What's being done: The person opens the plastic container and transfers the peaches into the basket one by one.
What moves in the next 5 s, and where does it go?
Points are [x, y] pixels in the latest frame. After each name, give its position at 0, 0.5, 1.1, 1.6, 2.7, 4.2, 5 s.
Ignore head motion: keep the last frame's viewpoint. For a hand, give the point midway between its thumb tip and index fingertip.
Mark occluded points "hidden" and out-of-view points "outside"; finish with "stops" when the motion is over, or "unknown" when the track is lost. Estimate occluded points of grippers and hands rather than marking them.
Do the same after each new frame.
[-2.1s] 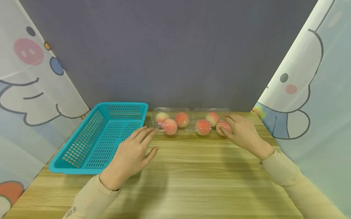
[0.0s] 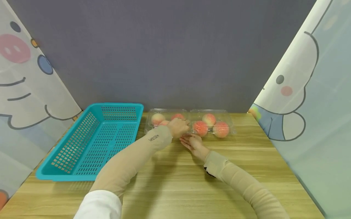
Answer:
left hand: [185, 133] [185, 130] [185, 133] [184, 136] [186, 129] [152, 124] [155, 121]
right hand: [183, 137] [183, 135] [182, 136] [183, 134] [181, 133] [182, 133] [177, 133]

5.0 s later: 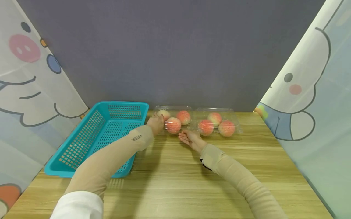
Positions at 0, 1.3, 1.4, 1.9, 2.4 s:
clear plastic clamshell container: [174, 117] [174, 116] [174, 115] [174, 112] [173, 110]
left hand: [160, 120] [158, 115] [158, 114] [155, 98] [150, 86]

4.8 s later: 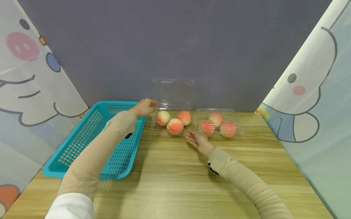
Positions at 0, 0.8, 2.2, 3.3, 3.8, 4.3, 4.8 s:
left hand: [156, 106] [155, 112] [157, 115] [157, 117] [157, 118] [157, 114] [166, 120]

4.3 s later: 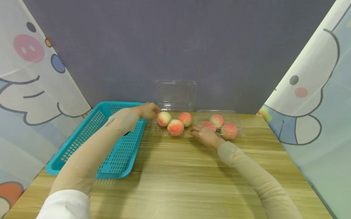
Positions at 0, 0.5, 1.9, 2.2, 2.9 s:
pale yellow-pink peach: [164, 119] [165, 121] [167, 119] [167, 117] [169, 111]
left hand: [158, 114] [167, 120] [178, 106] unknown

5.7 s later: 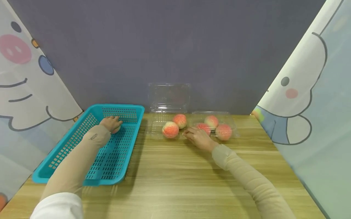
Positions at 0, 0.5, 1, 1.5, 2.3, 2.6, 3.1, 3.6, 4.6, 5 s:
left hand: [111, 128] [111, 129] [113, 129] [115, 128] [119, 117] [126, 114] [147, 117] [166, 128] [169, 133] [169, 134]

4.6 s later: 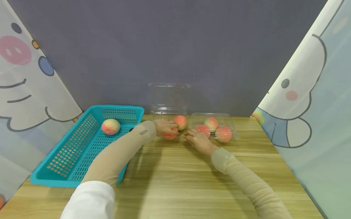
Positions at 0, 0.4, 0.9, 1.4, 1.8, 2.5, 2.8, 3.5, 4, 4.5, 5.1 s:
red-blushed peach: [170, 133] [169, 132] [168, 132] [167, 131] [167, 131] [166, 127] [167, 127] [169, 123] [165, 120] [158, 120] [145, 119]
left hand: [169, 134] [169, 135] [168, 135] [167, 134] [166, 134] [165, 131] [165, 130] [168, 124] [164, 121] [157, 122] [145, 120]

